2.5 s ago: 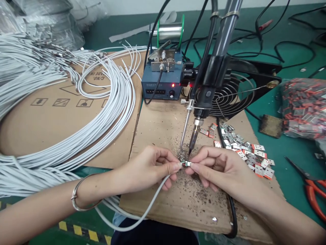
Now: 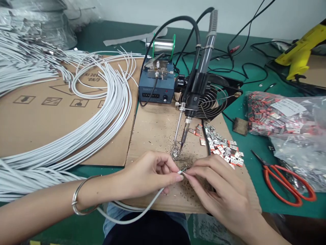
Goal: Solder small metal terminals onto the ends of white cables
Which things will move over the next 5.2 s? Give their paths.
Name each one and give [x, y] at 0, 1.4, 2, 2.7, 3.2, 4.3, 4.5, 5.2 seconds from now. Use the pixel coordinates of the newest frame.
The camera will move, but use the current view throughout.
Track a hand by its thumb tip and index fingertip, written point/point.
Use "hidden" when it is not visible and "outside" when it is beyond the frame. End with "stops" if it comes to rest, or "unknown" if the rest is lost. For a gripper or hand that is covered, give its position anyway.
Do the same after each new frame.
white cable: [150, 206] [149, 187] [150, 184] [149, 186] stops
small metal terminal: [184, 171] [182, 153] stops
left hand: [189, 182]/[178, 180] [179, 158]/[175, 162] [179, 156]/[174, 160] [180, 156]/[174, 161] [179, 157]/[174, 161] [179, 156]/[174, 160] [178, 157]/[174, 161] [178, 159]/[175, 162]
right hand: [192, 173]/[186, 178] [182, 155]/[183, 156] [180, 152]/[182, 153] [182, 151]/[182, 153] [181, 152]/[181, 152] [182, 151]/[181, 153] [180, 152]/[181, 152] [180, 155]/[182, 153]

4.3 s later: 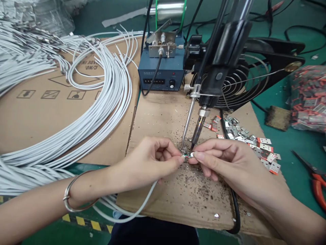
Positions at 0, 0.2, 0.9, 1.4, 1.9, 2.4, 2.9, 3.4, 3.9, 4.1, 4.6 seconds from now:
right hand: [192, 154]/[190, 156] [190, 156]/[190, 154] [189, 159]/[191, 156] [191, 157]/[192, 157] [190, 162]/[192, 157] [189, 161]/[193, 159] [192, 154]/[189, 156] [190, 157]/[190, 157] [190, 160]/[191, 157] [191, 157]/[190, 156] [190, 157]/[190, 156]

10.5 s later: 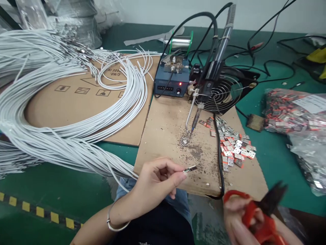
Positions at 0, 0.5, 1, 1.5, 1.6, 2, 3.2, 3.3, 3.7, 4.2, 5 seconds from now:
white cable: [124, 188] [125, 193] [131, 197] [132, 194] [131, 193] [130, 191] [130, 191] [129, 187] [145, 182] [151, 168] [149, 166]
small metal terminal: [192, 168] [205, 185] [215, 190] [205, 182] [204, 181] [206, 186] [208, 179] [205, 174] [193, 147] [190, 137] [191, 136]
red-handled scissors: hidden [256, 202] [284, 169] stops
left hand: [191, 176]/[185, 178] [195, 191]/[196, 194] [197, 194]/[205, 197] [193, 191]/[200, 194] [192, 188]/[199, 193] [195, 189]/[201, 189] [194, 184]/[202, 184] [194, 180]/[201, 179] [183, 151]/[185, 155] [182, 140]/[184, 145] [183, 140]/[186, 143]

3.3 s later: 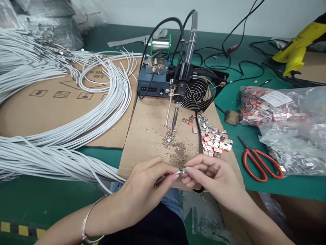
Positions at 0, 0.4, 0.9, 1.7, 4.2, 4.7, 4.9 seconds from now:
white cable: [109, 191] [128, 183] [133, 169] [132, 168] hidden hidden hidden
small metal terminal: [184, 170] [174, 146] [172, 136] [172, 135] hidden hidden hidden
white cable: hidden hidden hidden hidden hidden [22, 33] [54, 80]
left hand: [174, 177]/[181, 176] [165, 149]/[168, 154] [165, 140]/[167, 144] [165, 139]/[169, 142] [101, 128]/[99, 135] [43, 81]/[83, 98] unknown
right hand: [184, 171]/[183, 170] [173, 145]/[176, 148] [171, 136]/[172, 137] [171, 135]/[172, 137] unknown

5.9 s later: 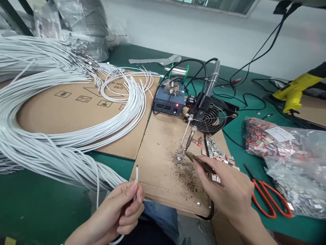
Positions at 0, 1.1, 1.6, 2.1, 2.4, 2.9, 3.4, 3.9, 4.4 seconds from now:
brown sponge pad: [199, 162] [198, 161] [201, 158] [198, 158] [198, 162] [245, 147] stops
white cable: [136, 187] [131, 197] [144, 203] [141, 202] [143, 203] [162, 202] [184, 215] [176, 219] [177, 210]
left hand: [142, 184]/[138, 206] [136, 196]/[136, 206] [151, 203]/[142, 209] [146, 205]/[137, 208] [149, 206]/[139, 209] [168, 203]/[161, 205] [178, 220]/[182, 229] [173, 216]/[173, 237] [183, 214]/[181, 220]
right hand: [197, 165]/[192, 162] [196, 164]/[194, 164] [198, 157]/[199, 158] [195, 159]/[198, 160] [194, 164]/[193, 166] [238, 170]/[236, 164] [194, 201]/[198, 215] [179, 219]/[179, 224] [183, 207]/[184, 223]

